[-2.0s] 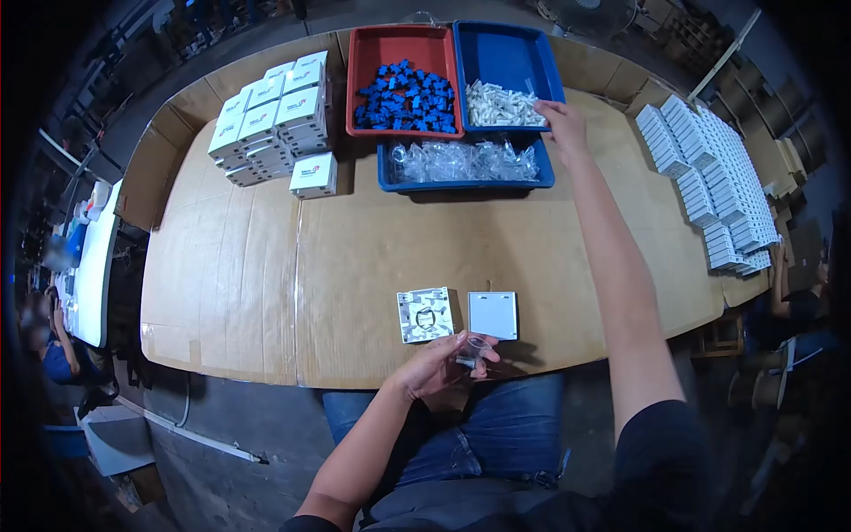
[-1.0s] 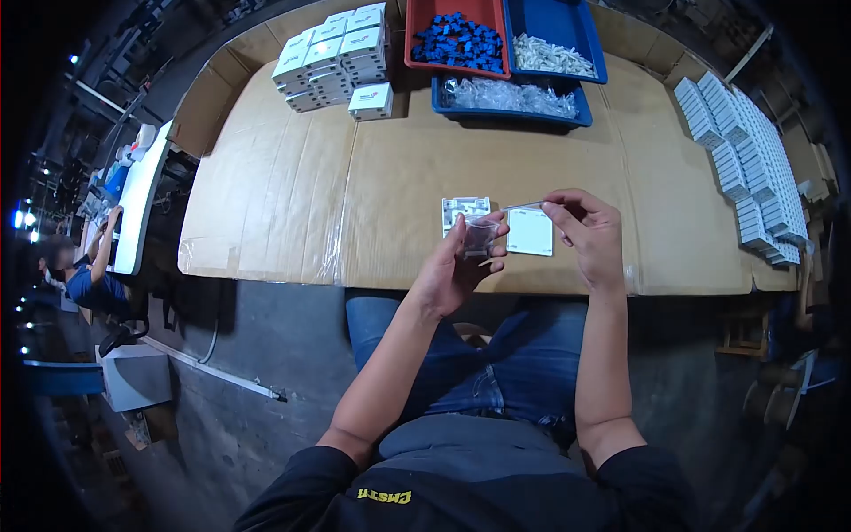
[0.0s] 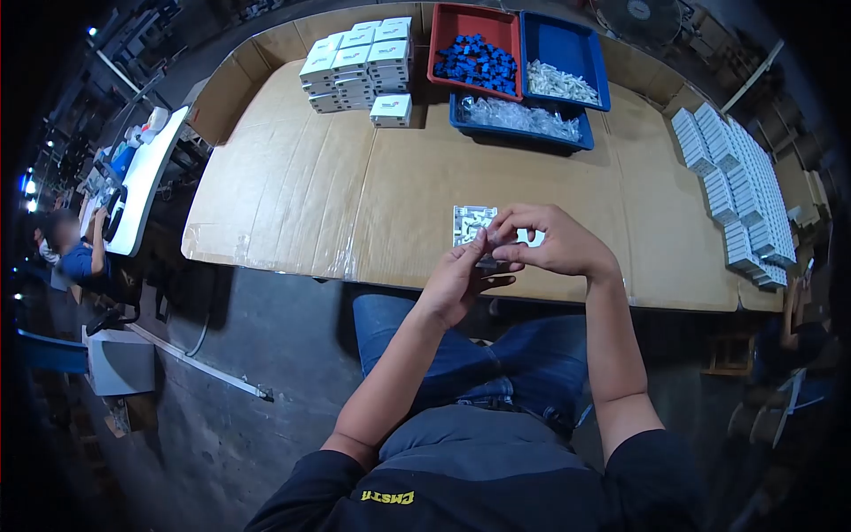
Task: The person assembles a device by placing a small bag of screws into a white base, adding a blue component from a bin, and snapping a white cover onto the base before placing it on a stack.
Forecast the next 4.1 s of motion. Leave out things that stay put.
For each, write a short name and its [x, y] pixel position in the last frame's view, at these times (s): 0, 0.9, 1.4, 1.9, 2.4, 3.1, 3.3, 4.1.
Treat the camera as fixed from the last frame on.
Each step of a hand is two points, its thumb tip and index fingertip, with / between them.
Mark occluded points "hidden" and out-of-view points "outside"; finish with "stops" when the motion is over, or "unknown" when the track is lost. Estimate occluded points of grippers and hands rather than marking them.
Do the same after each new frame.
small clear bag of screws: [493, 253] [504, 228] [501, 229] [502, 232] [495, 234] stops
left hand: [478, 231]/[505, 242] [493, 223]/[490, 220] [489, 217]/[485, 217] [492, 221]/[488, 220] [489, 225]/[486, 222] [492, 229]/[489, 225] [493, 231]/[487, 227] [486, 235]/[485, 232]
right hand: [503, 252]/[502, 252] [516, 222]/[519, 201] [516, 220]/[513, 213] [519, 221]/[516, 216] [509, 228]/[506, 223] [505, 229]/[504, 225] [505, 230]/[503, 226] [502, 233]/[500, 231]

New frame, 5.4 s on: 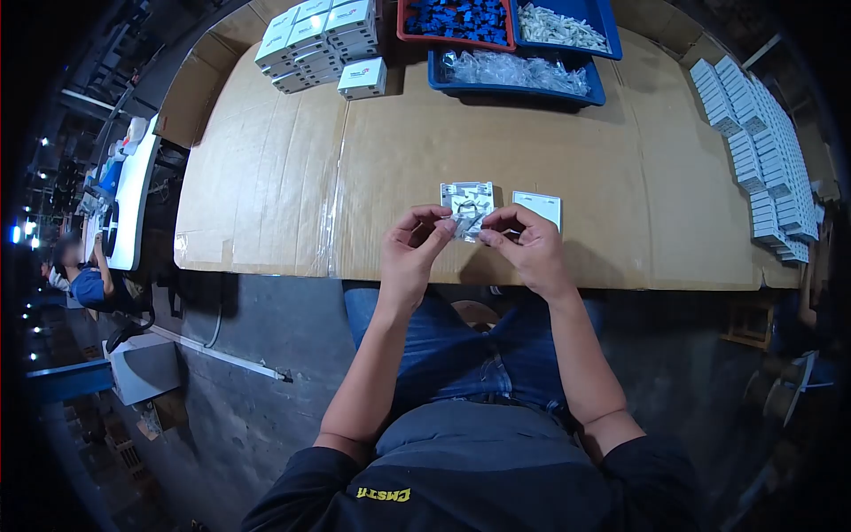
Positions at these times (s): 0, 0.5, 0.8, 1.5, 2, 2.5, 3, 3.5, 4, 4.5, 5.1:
small clear bag of screws: [467, 227] [466, 224] [470, 217] [472, 214] [466, 214] [469, 216] [470, 215] [473, 214] [469, 216] [476, 211] [476, 211]
left hand: [449, 225]/[449, 211] [462, 235]/[463, 213] [458, 233]/[461, 212] [459, 214]/[457, 198] [452, 211]/[451, 203] [450, 239]/[453, 214] [448, 240]/[452, 218] [455, 241]/[460, 216] [460, 240]/[457, 216] [461, 242]/[460, 208] [475, 234]/[441, 178]
right hand: [484, 235]/[485, 223] [483, 231]/[483, 218] [486, 227]/[484, 215] [485, 206]/[485, 200] [481, 209]/[483, 203] [487, 217]/[490, 210] [491, 214]/[488, 208] [497, 215]/[493, 212] [497, 215]/[498, 210] [502, 194]/[502, 191] [501, 29]/[500, 22]

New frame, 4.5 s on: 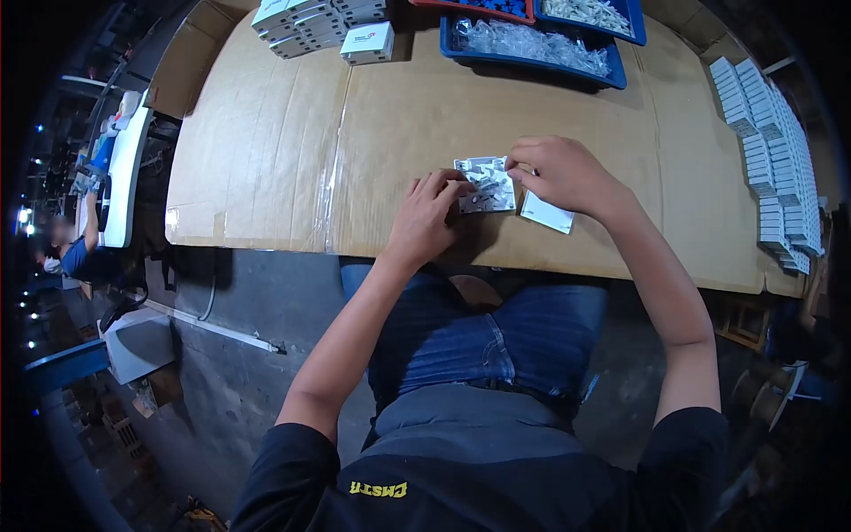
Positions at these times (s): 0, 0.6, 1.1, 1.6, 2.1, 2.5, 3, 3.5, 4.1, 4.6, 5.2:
blue plastic connector: hidden hidden hidden outside outside [700, 42] [626, 94] [605, 118] [512, 130] [463, 166] [462, 167]
left hand: [469, 221]/[470, 184] [485, 213]/[451, 151] [483, 208]/[448, 152] [483, 209]/[448, 154] [485, 215]/[451, 157] [489, 219]/[457, 161] [486, 217]/[456, 160] stops
right hand: [518, 173]/[518, 169] outside outside outside outside [686, 65]/[726, 64] [653, 116]/[634, 74] [638, 149]/[617, 93] [509, 149]/[516, 117] [473, 177]/[471, 158] [471, 179]/[469, 163]

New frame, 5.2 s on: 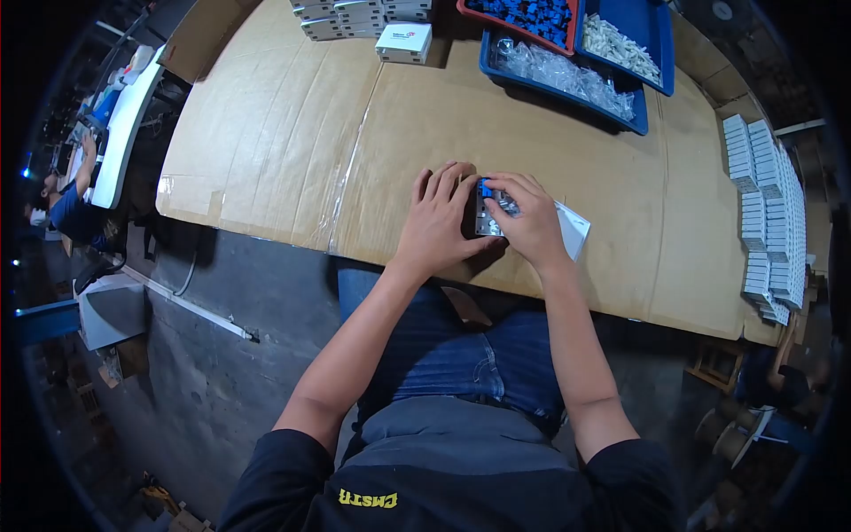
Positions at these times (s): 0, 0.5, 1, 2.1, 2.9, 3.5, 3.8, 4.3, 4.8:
small clear bag of screws: [502, 212] [502, 212] [502, 212] [502, 212] [502, 212] [490, 206] [464, 217] [472, 232] [488, 239]
white square device base: [497, 210] [500, 209] [501, 209] [494, 209] [501, 206] [494, 204] [472, 219] [479, 242] [492, 249]
white square cover: [568, 230] [568, 230] [568, 230] [568, 230] [548, 226] [595, 222] [591, 225] [585, 242] [597, 241]
blue plastic connector: [487, 189] [494, 178] [507, 180] [483, 187] [482, 186] [478, 179] [495, 201] [512, 235] [524, 248]
left hand: [496, 237]/[476, 175] [495, 237]/[476, 174] [495, 237]/[477, 176] [494, 236]/[475, 173] [495, 232]/[473, 171] [493, 236]/[471, 170] [432, 205]/[483, 180] [447, 216]/[499, 211] [453, 215]/[510, 214]
right hand: [492, 202]/[493, 185] [499, 191]/[503, 177] [519, 176]/[511, 176] [489, 200]/[489, 183] [521, 222]/[522, 178] [601, 242]/[607, 231] [619, 236]/[621, 210] [606, 281]/[584, 210] [641, 260]/[586, 211]

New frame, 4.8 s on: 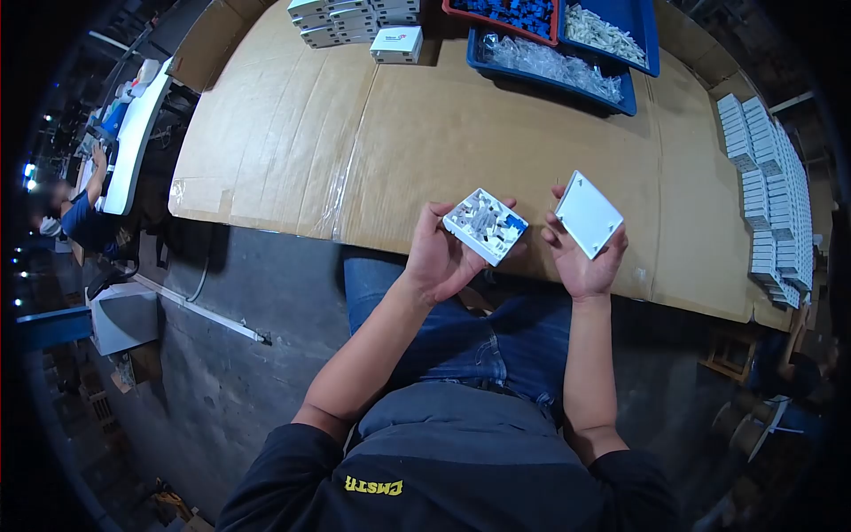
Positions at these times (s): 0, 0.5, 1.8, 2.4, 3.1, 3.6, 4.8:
small clear bag of screws: [481, 219] [496, 228] [488, 232] [490, 239] [496, 244] [497, 244] hidden
white square device base: [484, 226] [498, 236] [497, 240] [500, 247] [503, 250] stops
white square cover: [588, 214] [564, 190] [500, 225] [502, 230] [506, 238] [502, 236] [524, 256]
blue plastic connector: [515, 223] [524, 255] [523, 251] [523, 258] [526, 264] [523, 265] hidden
left hand: [444, 195]/[499, 192] [455, 202]/[521, 207] [465, 208]/[512, 211] [479, 212]/[514, 218] [478, 218]/[515, 224] [481, 218]/[517, 225] [523, 226]/[535, 244]
right hand: [631, 227]/[574, 185] [605, 164]/[544, 147] [494, 215]/[478, 207] [488, 217]/[482, 226] [493, 218]/[484, 234] [500, 221]/[487, 230] [509, 302]/[522, 214]

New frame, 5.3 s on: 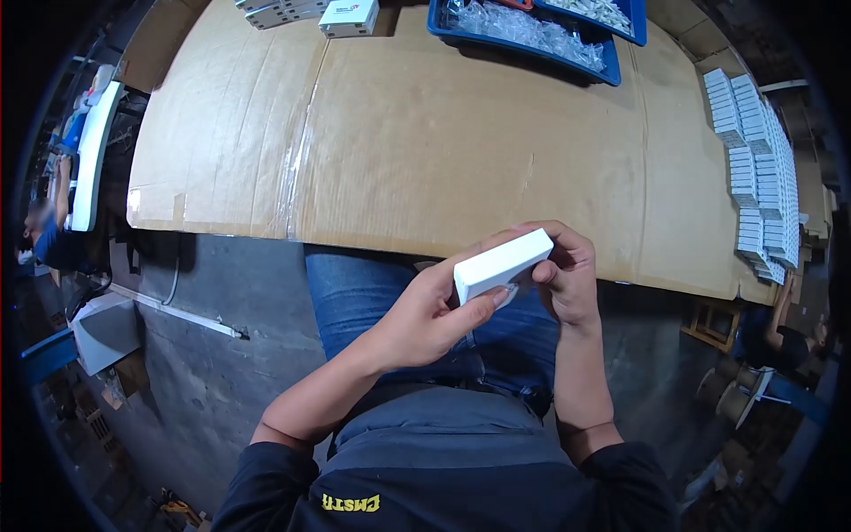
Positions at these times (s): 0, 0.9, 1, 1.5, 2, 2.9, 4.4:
white square device base: [503, 261] [493, 211] [496, 216] [491, 256] [489, 260] [472, 257] [478, 247]
white square cover: [507, 275] [489, 234] [494, 236] [489, 275] [486, 275] [478, 270] [479, 263]
left hand: [505, 298]/[515, 240] [471, 238]/[463, 189] [471, 249]/[459, 192] [472, 291]/[478, 240] [471, 286]/[478, 243] [476, 280]/[476, 244] [468, 272]/[467, 236]
right hand: [535, 274]/[517, 225] [518, 263]/[528, 196] [513, 267]/[523, 211] [496, 285]/[505, 243] [493, 288]/[503, 240] [493, 272]/[501, 242] [487, 265]/[493, 242]

